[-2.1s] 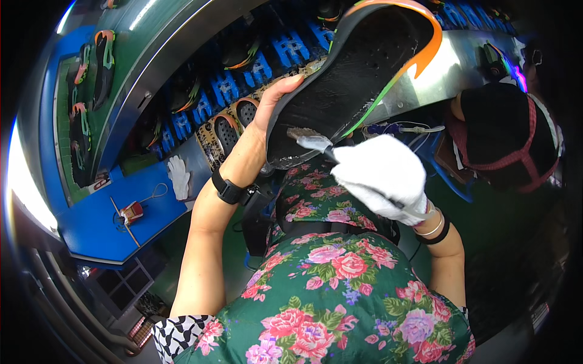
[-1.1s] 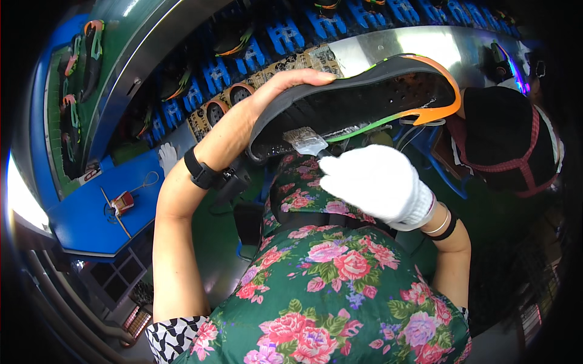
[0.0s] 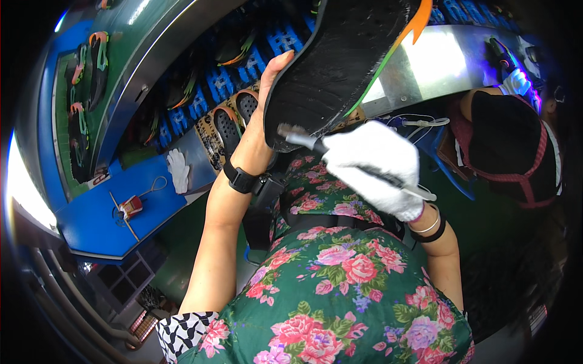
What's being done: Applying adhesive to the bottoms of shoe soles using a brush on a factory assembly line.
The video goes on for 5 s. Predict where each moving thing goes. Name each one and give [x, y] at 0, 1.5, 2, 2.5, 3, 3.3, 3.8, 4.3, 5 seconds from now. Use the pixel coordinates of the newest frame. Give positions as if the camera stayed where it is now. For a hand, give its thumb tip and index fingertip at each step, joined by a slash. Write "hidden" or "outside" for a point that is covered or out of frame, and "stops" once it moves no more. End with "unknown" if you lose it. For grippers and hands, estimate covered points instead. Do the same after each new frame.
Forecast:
adhesive brush: [319, 146] [316, 174] [350, 143] [362, 143] [370, 145] [375, 135] [378, 137] [401, 144] [433, 157]
black sole with orange-green trim: [342, 64] [307, 60] [130, 24] outside stops
left hand: [273, 53]/[322, 58] [252, 66]/[312, 61] [109, 56]/[141, 2] [135, 42]/[91, 66] [164, 34]/[111, 52] [197, 38]/[155, 33] [222, 22]/[178, 10] unknown
right hand: [336, 168]/[336, 162] [335, 181]/[336, 168] [363, 148]/[358, 136] [375, 145]/[370, 136] [379, 149]/[377, 138] [387, 138]/[383, 129] [388, 143]/[385, 133] [410, 152]/[408, 142] [439, 167]/[443, 158]

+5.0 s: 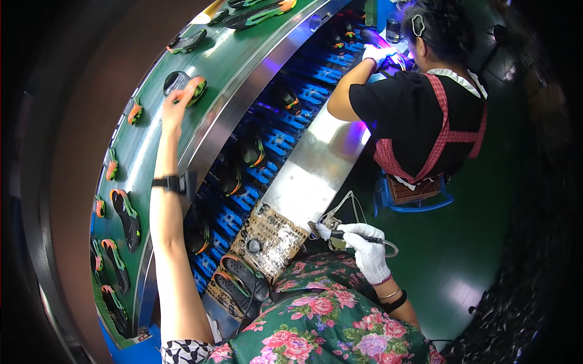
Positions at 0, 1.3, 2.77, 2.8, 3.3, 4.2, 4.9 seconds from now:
adhesive brush: [335, 234] [287, 242] [226, 258] [226, 252] [226, 250] [248, 255] [252, 262]
black sole with orange-green trim: [184, 88] [258, 231] hidden hidden [240, 241] [237, 242] [223, 241]
left hand: [192, 91]/[188, 96] [267, 254]/[267, 229] unknown
right hand: [346, 235]/[343, 228] [304, 243]/[294, 233] [247, 261]/[237, 258] [247, 262]/[239, 259] [257, 275]/[235, 265] [265, 263]/[263, 259] [275, 271]/[265, 267]

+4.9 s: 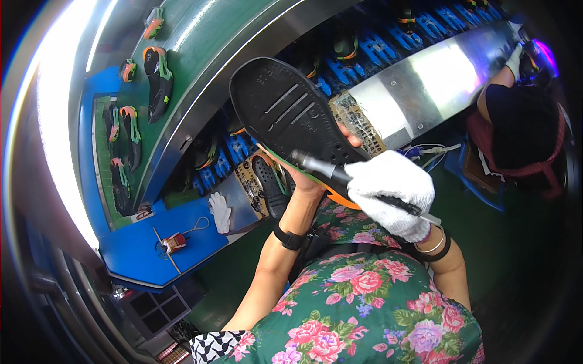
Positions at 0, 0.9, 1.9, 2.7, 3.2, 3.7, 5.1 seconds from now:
adhesive brush: [335, 172] [351, 184] [368, 185] [374, 186] [377, 189] [377, 185] [374, 197]
black sole with orange-green trim: [296, 127] [304, 120] [315, 114] [322, 113] [324, 109] [322, 105] [314, 103]
left hand: [265, 151]/[336, 128] [268, 142]/[333, 118] [268, 124]/[347, 113] [265, 124]/[348, 110] [271, 116]/[355, 108] [294, 114]/[353, 108] [304, 121]/[357, 108]
right hand: [359, 197]/[354, 187] [366, 201]/[365, 189] [381, 199]/[381, 189] [385, 202]/[387, 190] [390, 203]/[391, 192] [390, 202]/[391, 191] [387, 224]/[383, 218]

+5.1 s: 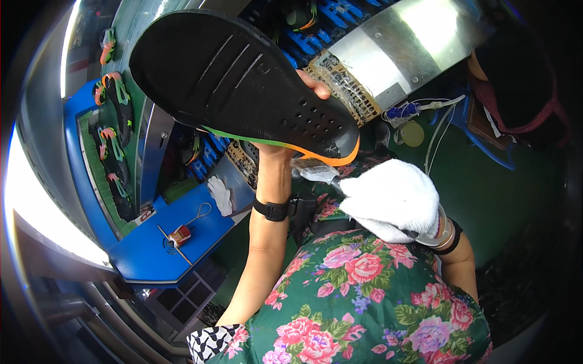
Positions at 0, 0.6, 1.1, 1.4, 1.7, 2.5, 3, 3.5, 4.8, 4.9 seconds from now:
adhesive brush: [335, 181] [339, 178] [351, 164] [346, 172] [350, 167] [363, 150] [348, 162] [356, 157] [352, 161] [346, 166]
black sole with orange-green trim: [246, 91] [251, 93] [235, 101] [231, 103] [231, 97] [242, 87] [251, 72] [268, 69] [336, 81] [347, 78]
left hand: [237, 114]/[301, 81] [219, 119]/[300, 77] [240, 120]/[295, 87] [266, 120]/[293, 93] [270, 113]/[295, 88] [237, 111]/[298, 75] [263, 103]/[319, 80] [268, 82]/[320, 80] [242, 67]/[344, 49] [276, 59]/[353, 58]
right hand: [356, 209]/[344, 207] [358, 206]/[347, 201] [367, 192]/[359, 187] [366, 198]/[355, 191] [373, 196]/[359, 188] [378, 177]/[379, 174] [367, 189]/[362, 179] [376, 175]/[373, 164] [369, 183]/[363, 172] [368, 192]/[358, 187]

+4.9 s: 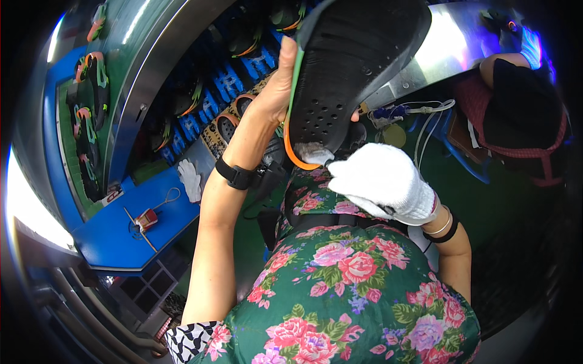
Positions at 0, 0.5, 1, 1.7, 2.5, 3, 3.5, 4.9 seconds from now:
adhesive brush: [328, 162] [323, 155] [354, 101] [353, 98] [317, 91] [296, 124] [309, 132] [348, 137]
black sole with orange-green trim: [342, 73] [350, 98] [329, 102] [322, 93] [305, 86] [279, 58] [266, 55] [312, 43]
left hand: [274, 40]/[351, 54] [324, 55]/[344, 79] [313, 90]/[344, 92] [272, 100]/[346, 81] [275, 101]/[326, 87] [250, 81]/[319, 45] [236, 75]/[303, 37] [248, 57]/[342, 34]
right hand: [348, 191]/[339, 185] [343, 181]/[335, 175] [372, 121]/[371, 105] [370, 134]/[370, 125] [344, 142]/[333, 105] [329, 156]/[315, 141] [327, 162]/[324, 157] [368, 154]/[372, 146]

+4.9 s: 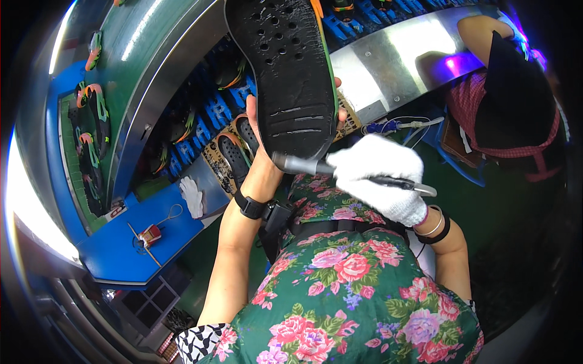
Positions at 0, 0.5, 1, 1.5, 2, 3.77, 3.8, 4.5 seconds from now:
adhesive brush: [322, 168] [331, 144] [329, 160] [333, 170] [326, 179] [327, 138] [323, 142] [346, 127]
black sole with orange-green trim: [291, 77] [307, 76] [339, 78] [342, 97] [330, 95] [118, 58] [126, 52] [119, 37]
left hand: [234, 95]/[320, 65] [250, 80]/[328, 69] [286, 69]/[335, 71] [307, 79]/[333, 86] [288, 80]/[325, 85] [112, 105]/[149, 46] [120, 92]/[150, 46] outside
right hand: [342, 183]/[344, 177] [352, 172]/[342, 162] [357, 194]/[333, 187] [361, 197]/[344, 193] [350, 200]/[333, 191] [343, 146]/[341, 133] [335, 147]/[333, 135] [356, 134]/[355, 123]

